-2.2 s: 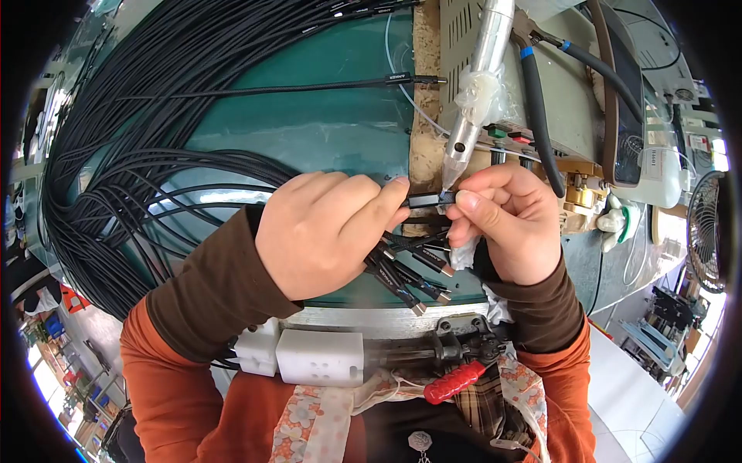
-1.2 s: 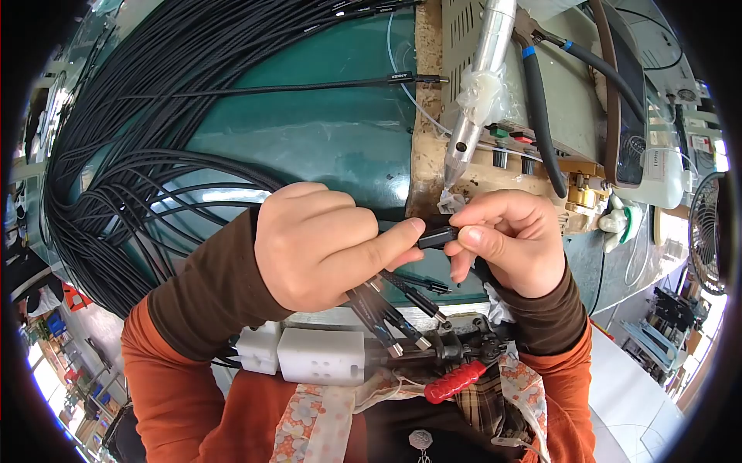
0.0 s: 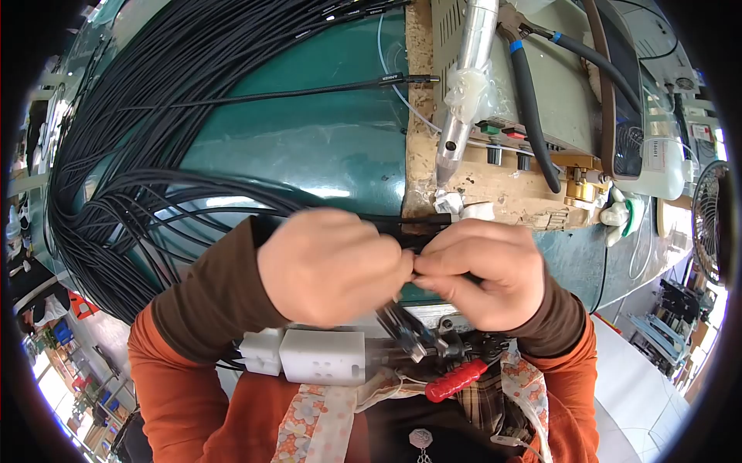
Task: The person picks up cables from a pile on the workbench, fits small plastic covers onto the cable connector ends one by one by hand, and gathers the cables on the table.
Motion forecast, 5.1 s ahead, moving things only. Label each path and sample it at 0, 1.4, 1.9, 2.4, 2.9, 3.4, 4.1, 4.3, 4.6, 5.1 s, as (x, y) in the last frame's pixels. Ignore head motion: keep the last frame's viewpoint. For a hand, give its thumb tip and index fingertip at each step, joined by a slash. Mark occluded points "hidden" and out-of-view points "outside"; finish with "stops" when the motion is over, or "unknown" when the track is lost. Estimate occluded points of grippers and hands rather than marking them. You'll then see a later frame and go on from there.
bunch of black cables: (238, 194) (240, 178) (287, 213) (269, 193) (232, 199) (233, 202) (238, 198) (237, 199) (236, 193) (233, 191)
left hand: (389, 264)/(398, 250) (392, 214)/(402, 192) (393, 263)/(401, 248) (381, 266)/(399, 245) (384, 264)/(404, 247) (384, 255)/(394, 245) (391, 252)/(403, 233) (389, 230)/(401, 209) (386, 209)/(398, 181) (386, 211)/(398, 187)
right hand: (435, 270)/(434, 263) (454, 208)/(454, 195) (458, 253)/(459, 252) (443, 285)/(443, 275) (438, 271)/(429, 254) (460, 271)/(461, 259) (447, 252)/(448, 247) (442, 233)/(445, 216) (453, 196)/(452, 183) (455, 200)/(459, 189)

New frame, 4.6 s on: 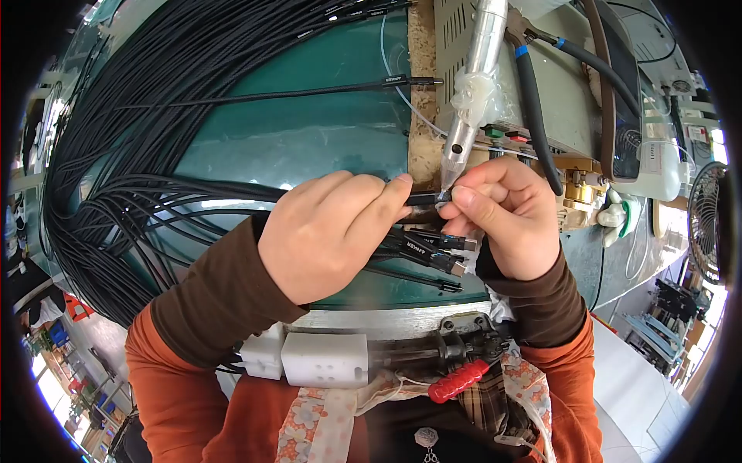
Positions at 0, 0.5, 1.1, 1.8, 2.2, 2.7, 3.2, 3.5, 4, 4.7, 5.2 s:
left hand: (390, 211)/(403, 184) (390, 213)/(403, 189) (392, 247)/(406, 228) (402, 245)/(418, 227) (390, 241)/(403, 217) (388, 210)/(397, 190) (384, 214)/(397, 196) (394, 238)/(403, 219) (404, 254)/(399, 241) (396, 243)/(405, 229) (383, 207)/(405, 188)
right hand: (457, 198)/(455, 186) (459, 203)/(463, 192) (467, 258)/(462, 236) (453, 274)/(443, 263) (454, 237)/(449, 216) (459, 212)/(460, 190) (462, 201)/(466, 186) (466, 227)/(462, 208) (433, 275)/(440, 258) (442, 249)/(452, 233) (460, 208)/(460, 186)

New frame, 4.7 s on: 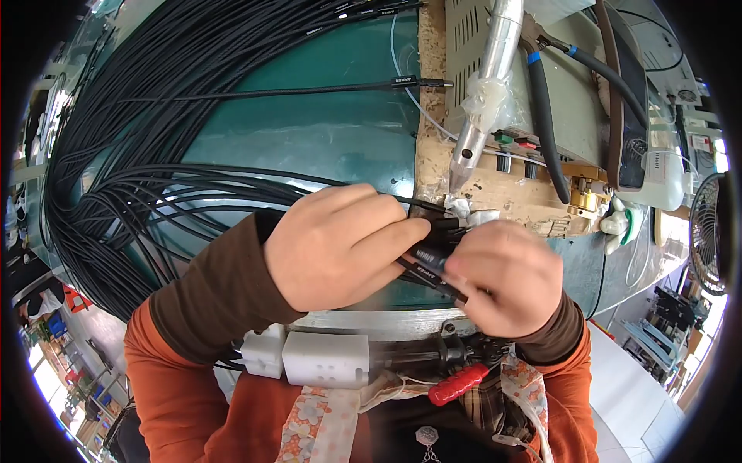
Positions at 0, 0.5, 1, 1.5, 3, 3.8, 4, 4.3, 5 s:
bunch of black cables: (243, 189) (250, 189) (254, 188) (263, 193) (257, 189) (264, 186) (262, 188) (264, 192) (228, 286)
left hand: (401, 245)/(410, 232) (389, 208)/(412, 190) (381, 208)/(406, 196) (386, 235)/(405, 223) (395, 215)/(407, 196) (401, 221)/(413, 200) (397, 244)/(407, 226) (402, 264)/(413, 247) (351, 254)/(368, 215)
right hand: (447, 253)/(458, 238) (466, 212)/(467, 191) (463, 210)/(468, 193) (465, 237)/(459, 214) (465, 206)/(466, 194) (468, 211)/(472, 197) (465, 235)/(466, 215) (457, 255)/(459, 244) (510, 247)/(517, 258)

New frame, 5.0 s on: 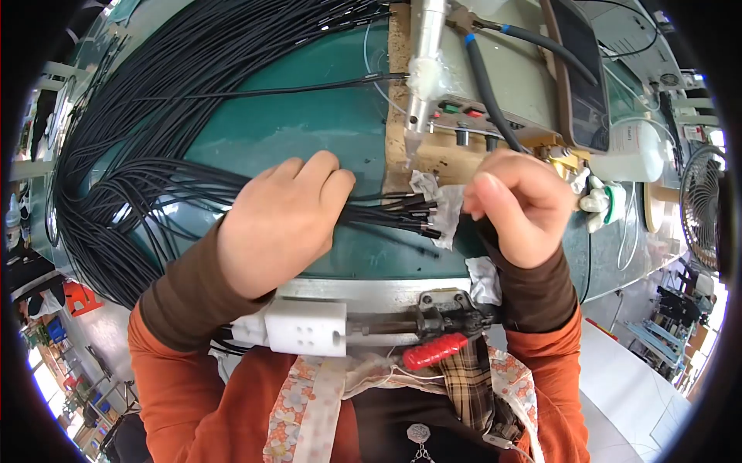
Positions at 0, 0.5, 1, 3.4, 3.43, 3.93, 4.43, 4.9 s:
bunch of black cables: (220, 188) (186, 369) (200, 408) stops
bunch of black cables: hidden hidden hidden hidden hidden hidden (188, 61) (154, 64)
left hand: (329, 221)/(343, 184) (267, 366)/(262, 351) (246, 380)/(244, 356) (188, 51)/(190, 49) (168, 42)/(171, 45) (207, 24)/outside (179, 94)/(173, 81) (167, 72)/(158, 69)
right hand: (459, 193)/(469, 205) (444, 209)/(455, 218) unknown

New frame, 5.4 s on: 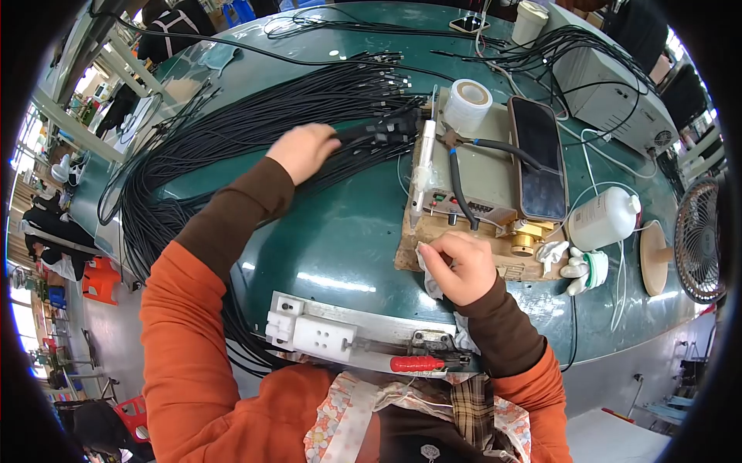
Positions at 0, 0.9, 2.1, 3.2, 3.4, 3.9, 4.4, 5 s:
bunch of black cables: (304, 148) (292, 228) (307, 208) (308, 208) (308, 206) (311, 218) (313, 215) (307, 215)
left hand: (335, 151)/(330, 140) (374, 268)/(386, 256) (386, 242)/(391, 225) (387, 255)/(392, 238) (382, 261)/(386, 246) (385, 278)/(389, 264) (389, 262)/(396, 249) (385, 241)/(389, 226)
right hand: (425, 250)/(433, 257) (391, 311)/(376, 259) (420, 233)/(425, 230) (416, 249)/(419, 234) (413, 261)/(415, 247) (403, 286)/(409, 275) (404, 272)/(401, 264) (421, 235)/(423, 229)

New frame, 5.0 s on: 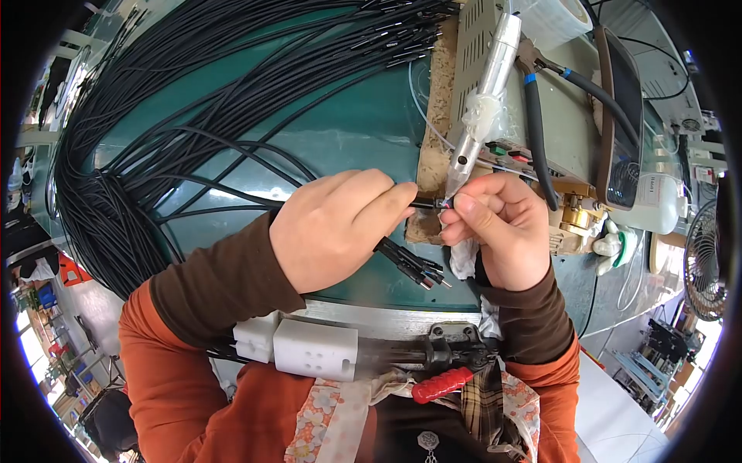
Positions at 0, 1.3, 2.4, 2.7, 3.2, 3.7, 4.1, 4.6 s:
bunch of black cables: (257, 176) (243, 190) (255, 186) (260, 185) (259, 172) (204, 270) (173, 284) (177, 282)
red toggle clamp handle: (442, 385) (442, 385) (442, 385) (442, 385) (442, 385) (440, 395) (512, 409) (451, 392)
white sliding press block: (315, 348) (315, 348) (315, 348) (315, 348) (315, 348) (315, 348) (320, 365) (317, 351)
left hand: (397, 212)/(408, 190) (400, 241)/(398, 240) (399, 278)/(404, 274) (405, 276)/(411, 269) (405, 275)/(396, 264) (294, 377)/(260, 363) (247, 348)/(218, 353) (248, 352)/(215, 353)
right hand: (459, 205)/(460, 192) (454, 245)/(457, 235) (440, 292)/(449, 287) (434, 286)/(439, 283) (431, 289)/(447, 276) (407, 387)/(416, 368) (496, 441)/(480, 435) (444, 421)/(425, 413)

